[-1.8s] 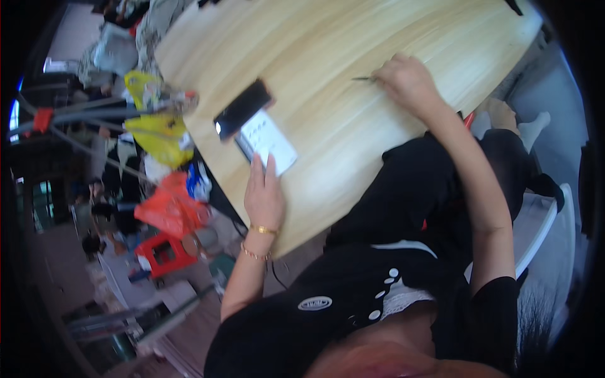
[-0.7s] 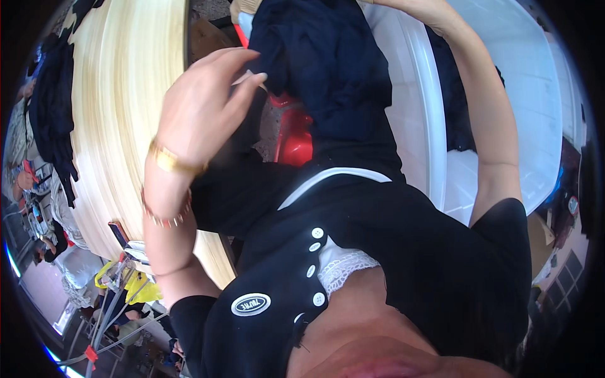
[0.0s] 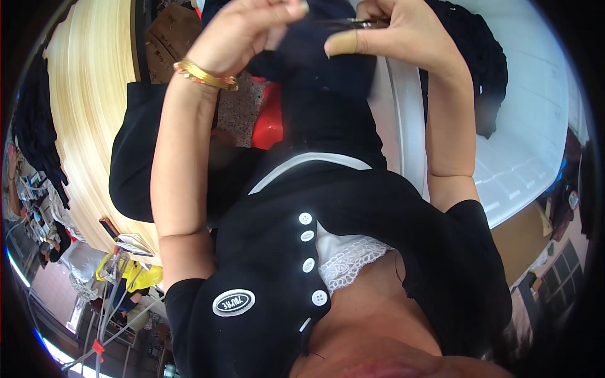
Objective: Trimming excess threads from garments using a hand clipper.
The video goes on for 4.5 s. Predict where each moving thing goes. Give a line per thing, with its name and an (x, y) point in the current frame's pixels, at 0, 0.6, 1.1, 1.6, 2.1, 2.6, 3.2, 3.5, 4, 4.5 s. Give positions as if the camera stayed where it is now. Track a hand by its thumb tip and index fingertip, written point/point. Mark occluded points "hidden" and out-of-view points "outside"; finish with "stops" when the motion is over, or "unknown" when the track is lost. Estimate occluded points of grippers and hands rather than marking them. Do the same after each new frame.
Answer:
metal thread clipper: (364, 23) outside outside (295, 50) (297, 38) (379, 4) (302, 38) (301, 40) (409, 12) (459, 81)
navy garment: (317, 47) (281, 15) (249, 54) (230, 59) (242, 59) (256, 53) (237, 70) (236, 77) (307, 41) (78, 91)
left hand: (293, 12)/(300, 9) (294, 42)/(271, 15) (243, 49)/(254, 32) (242, 43)/(256, 34) (248, 48)/(264, 34) (236, 50)/(257, 37) (252, 50)/(273, 39) (254, 50)/(272, 40) (149, 37)/(173, 6) (39, 155)/(42, 136)
right hand: (332, 45)/(316, 2) outside outside (302, 60)/(282, 36) (308, 51)/(286, 22) (339, 16)/(345, 9) (312, 53)/(294, 25) (310, 53)/(292, 30) outside (455, 74)/(459, 74)

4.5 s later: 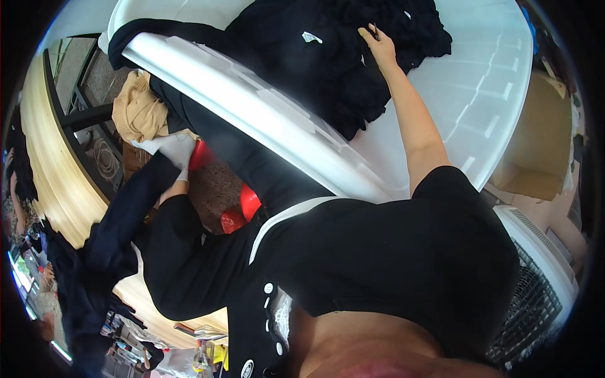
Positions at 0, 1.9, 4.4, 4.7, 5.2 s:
metal thread clipper: (374, 34) (76, 221) (133, 160) (133, 159) (152, 156)
navy garment: (104, 255) (114, 300) stops
navy garment: hidden (123, 190) (200, 263) (201, 252) (205, 250)
left hand: (101, 305)/(96, 293) (89, 246)/(80, 234) (132, 213)/(120, 207) (138, 196)/(132, 195) (146, 198)/(143, 196)
right hand: (363, 32)/(370, 27) (106, 279)/(97, 237) (132, 174)/(133, 151) (134, 168)/(135, 153) (154, 167)/(145, 154)

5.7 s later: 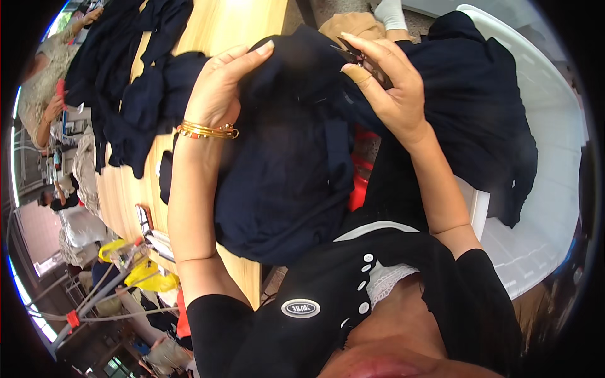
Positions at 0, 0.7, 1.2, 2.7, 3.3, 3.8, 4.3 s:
metal thread clipper: (362, 60) (321, 72) (400, 41) (343, 49) (298, 82) hidden hidden
navy garment: (284, 165) (277, 186) (278, 181) (274, 187) (272, 190) (266, 169) (180, 78)
left hand: (268, 50)/(275, 48) (279, 76)/(292, 68) (269, 76)/(281, 66) (267, 83)/(275, 71) (260, 93)/(277, 82) (149, 61)/(159, 44) (78, 138)/(76, 125)
right hand: (347, 71)/(347, 41) (328, 83)/(313, 58) (372, 49)/(372, 41) (315, 55)/(316, 55) (301, 90)/(288, 68) (358, 41)/(354, 19) (449, 20)/(448, 0)

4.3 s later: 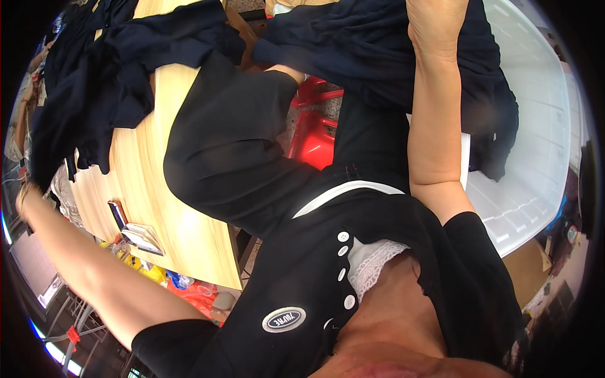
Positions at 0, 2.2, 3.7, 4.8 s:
metal thread clipper: hidden (382, 206) (306, 175) (244, 53)
navy garment: (109, 85) (74, 158) stops
navy garment: (378, 52) (213, 199) (232, 168) (241, 177)
right hand: outside (388, 219)/(375, 216) (317, 194)/(299, 182) (268, 62)/(212, 30)

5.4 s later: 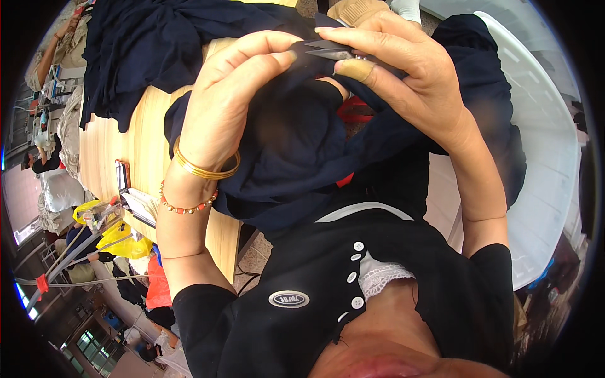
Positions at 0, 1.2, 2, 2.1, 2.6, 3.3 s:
metal thread clipper: (338, 52) (340, 56) (325, 68) (325, 69) (344, 55) outside
navy garment: (288, 142) (280, 147) (287, 151) (288, 153) (278, 154) (304, 139)
left hand: (280, 54)/(304, 46) (258, 75)/(277, 56) (277, 75)/(296, 60) (276, 75)/(295, 61) (246, 84)/(257, 67) (267, 95)/(252, 69)
right hand: (349, 68)/(323, 35) (342, 76)/(320, 35) (336, 84)/(308, 54) (336, 84)/(309, 56) (326, 70)/(318, 64) outside

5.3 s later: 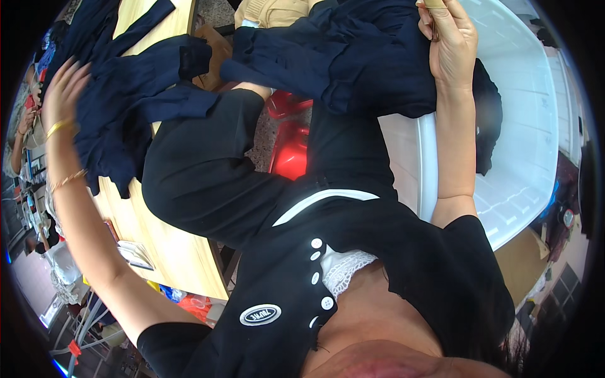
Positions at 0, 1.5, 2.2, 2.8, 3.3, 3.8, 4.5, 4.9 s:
metal thread clipper: (430, 5) outside (234, 119) (225, 62) (244, 41) (186, 140) (164, 154) (160, 163)
navy garment: (128, 104) hidden (94, 211) stops
navy garment: (354, 61) (106, 205) (134, 231) (166, 142) (158, 152) (149, 164) (139, 187) (138, 189)
left hand: (74, 69)/(83, 56) (31, 265)/(24, 252) (111, 180)/(107, 171) (111, 197)/(100, 180) (148, 182)/(138, 159) (163, 172)/(155, 156) (146, 176)/(143, 168) (143, 175)/(140, 169)
right hand: outside outside (241, 144)/(211, 114) (201, 53)/(211, 60) (236, 74)/(221, 42) (189, 162)/(172, 135) (177, 156)/(162, 144) (169, 167)/(155, 157)

